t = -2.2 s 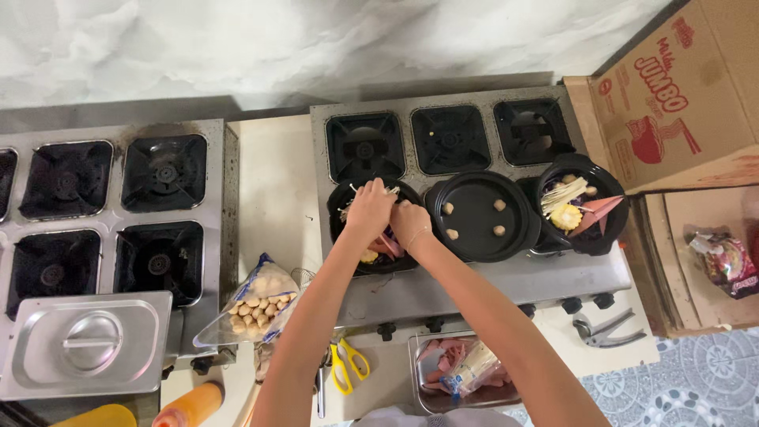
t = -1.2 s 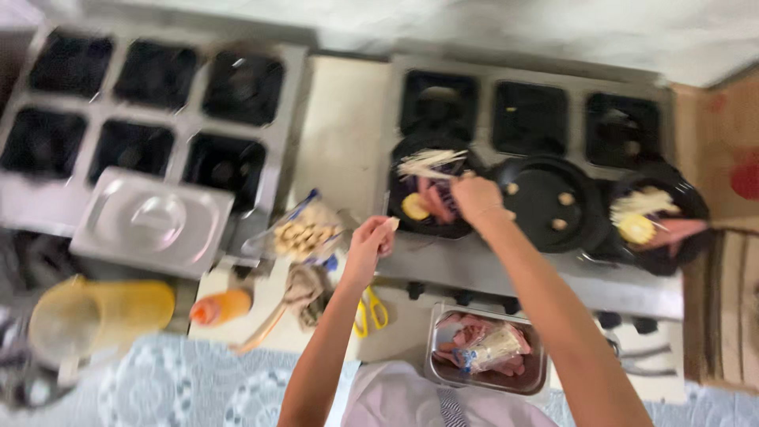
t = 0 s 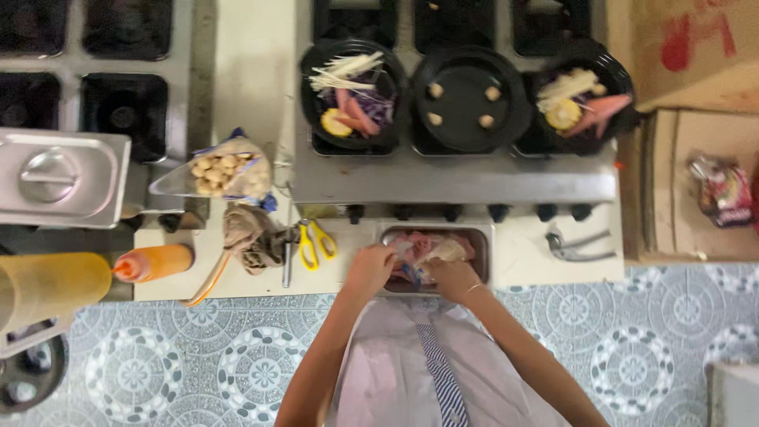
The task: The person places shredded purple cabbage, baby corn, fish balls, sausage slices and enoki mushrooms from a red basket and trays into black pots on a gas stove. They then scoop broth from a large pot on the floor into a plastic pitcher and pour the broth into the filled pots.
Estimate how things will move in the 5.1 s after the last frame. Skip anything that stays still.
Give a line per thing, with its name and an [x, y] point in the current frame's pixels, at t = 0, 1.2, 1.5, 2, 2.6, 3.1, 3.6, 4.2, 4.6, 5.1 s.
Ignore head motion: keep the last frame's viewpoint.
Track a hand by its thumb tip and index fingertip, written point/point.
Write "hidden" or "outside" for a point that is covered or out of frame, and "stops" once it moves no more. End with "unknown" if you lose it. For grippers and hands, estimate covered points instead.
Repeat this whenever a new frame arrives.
plastic packet of enoki mushrooms: [434, 256] [471, 244] [469, 243] [467, 238] [436, 259] [433, 258] [434, 260] [435, 258] [433, 258] [441, 260]
handful of pink sausage slices: hidden [416, 253] [427, 254] [420, 249] [408, 230] [353, 86] [343, 71] [357, 101] [404, 235] [353, 118]
left hand: [392, 257]/[393, 255] [423, 253]/[416, 245] [438, 255]/[432, 246] [427, 249]/[423, 240] [400, 210]/[402, 207] [354, 83]/[350, 80] [339, 70]/[339, 65] [351, 99]/[357, 101] [407, 232]/[408, 230] [355, 138]/[354, 131]
right hand: [435, 279]/[421, 261] [480, 255]/[477, 255] [477, 255]/[475, 252] [476, 245]/[474, 242] [448, 272]/[445, 264] [431, 276]/[428, 269] [428, 273]/[426, 264] [433, 277]/[423, 258] [431, 276]/[423, 267] [458, 270]/[457, 264]

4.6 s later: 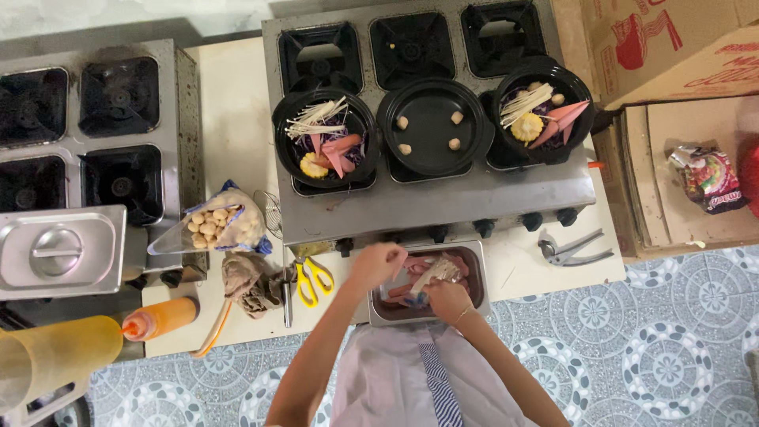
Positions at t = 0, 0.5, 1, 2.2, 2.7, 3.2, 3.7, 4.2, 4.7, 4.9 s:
plastic packet of enoki mushrooms: [432, 279] [438, 280] [438, 281] [459, 271] [415, 273] [696, 178] stops
handful of pink sausage slices: [397, 261] [329, 158] [333, 146] [341, 152] stops
steel tray of sausage slices: [427, 282] [427, 282] [427, 282] [427, 282] [427, 282] [424, 286] [504, 289] [662, 215] [692, 179] [714, 177]
left hand: [401, 257]/[402, 255] [336, 175]/[335, 169] [326, 143]/[323, 144] [408, 282]/[403, 259] [394, 288]/[391, 282] [365, 280]/[352, 271] [437, 245]/[434, 244] [532, 254]/[524, 252] [534, 243]/[534, 232] [503, 234]/[502, 228]
right hand: [432, 298]/[424, 289] [457, 288]/[456, 282] [458, 290]/[455, 282] [482, 273]/[478, 269] [451, 277]/[448, 255] [466, 277]/[474, 270] [544, 328]/[540, 319] [657, 263]/[653, 266] [680, 234]/[686, 236] [624, 234]/[624, 228]

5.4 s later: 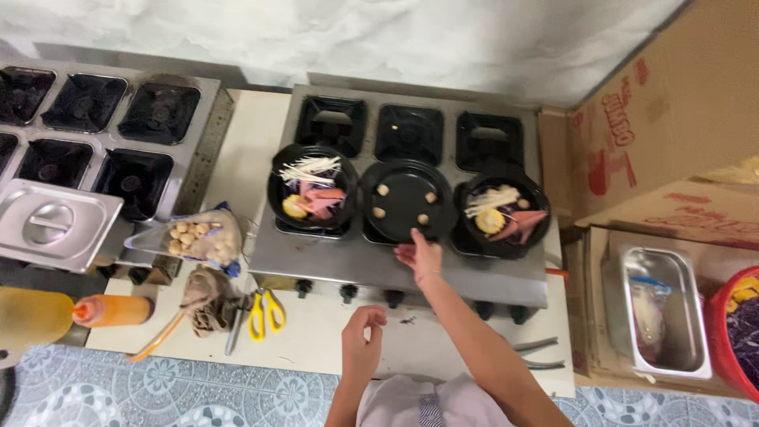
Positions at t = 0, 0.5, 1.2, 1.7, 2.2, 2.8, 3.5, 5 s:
black pot lid with four tan spots: [406, 202] [415, 163] [410, 118] stops
black pot of vegetables, sausage and fish balls: [503, 213] [503, 213] [503, 213] [503, 213] [503, 212] [496, 224] [426, 223] [407, 202]
left hand: [376, 325]/[381, 314] [349, 294]/[353, 284] [326, 299]/[332, 285] [349, 298]/[357, 288] [354, 320]/[361, 310] [356, 315]/[366, 303] [396, 250]/[397, 258] [391, 235]/[388, 232]
right hand: [413, 228]/[409, 233] [438, 196]/[434, 200] [435, 145]/[431, 155] [500, 259]/[496, 262] [505, 244]/[503, 251] [523, 259]/[525, 267] [468, 255]/[467, 257] [441, 190]/[446, 189]

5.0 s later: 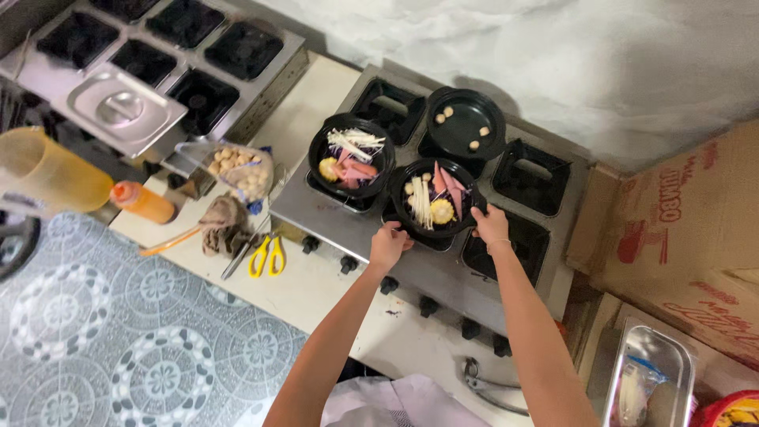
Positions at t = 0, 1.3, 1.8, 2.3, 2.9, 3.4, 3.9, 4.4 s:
yellowish plastic pitcher: [47, 176] [33, 171] outside outside outside outside outside outside
left hand: [407, 229]/[406, 225] [21, 351]/[26, 348] outside outside outside outside outside outside
right hand: [469, 204]/[475, 205] [76, 205]/[86, 196] outside outside outside outside outside outside

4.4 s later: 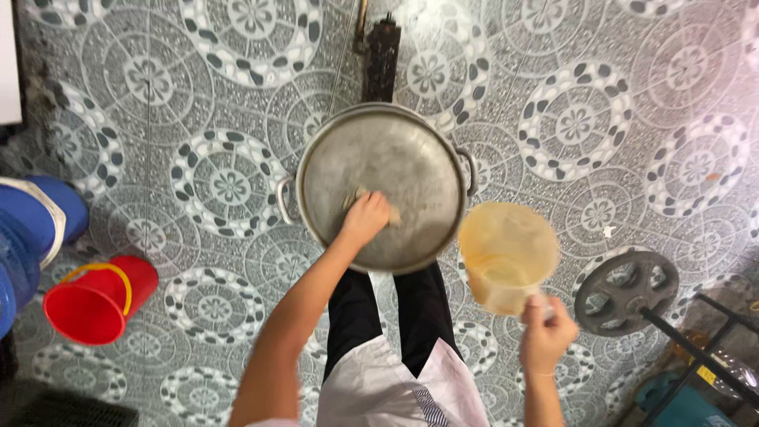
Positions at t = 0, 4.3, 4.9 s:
yellowish plastic pitcher: [508, 257] [344, 186] [382, 210]
right hand: [535, 296]/[530, 306] [348, 153]/[358, 170] [369, 176]/[385, 185]

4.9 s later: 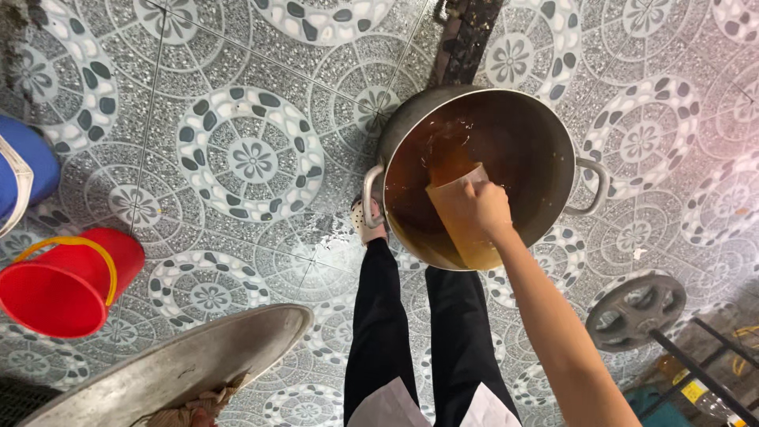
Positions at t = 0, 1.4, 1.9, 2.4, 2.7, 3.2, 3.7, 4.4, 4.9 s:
yellowish plastic pitcher: [466, 217] [431, 149] [458, 185] [491, 233] [521, 270] [562, 319] [529, 339] outside outside
large metal stockpot lid with rag handle: hidden hidden hidden hidden [404, 262] [547, 229] [519, 208] [658, 387] hidden
right hand: [460, 176]/[471, 188] [446, 121]/[434, 131] [469, 196]/[458, 201] [508, 265]/[496, 271] [543, 317]/[529, 318] [589, 376]/[564, 376] [543, 407]/[525, 396] outside outside

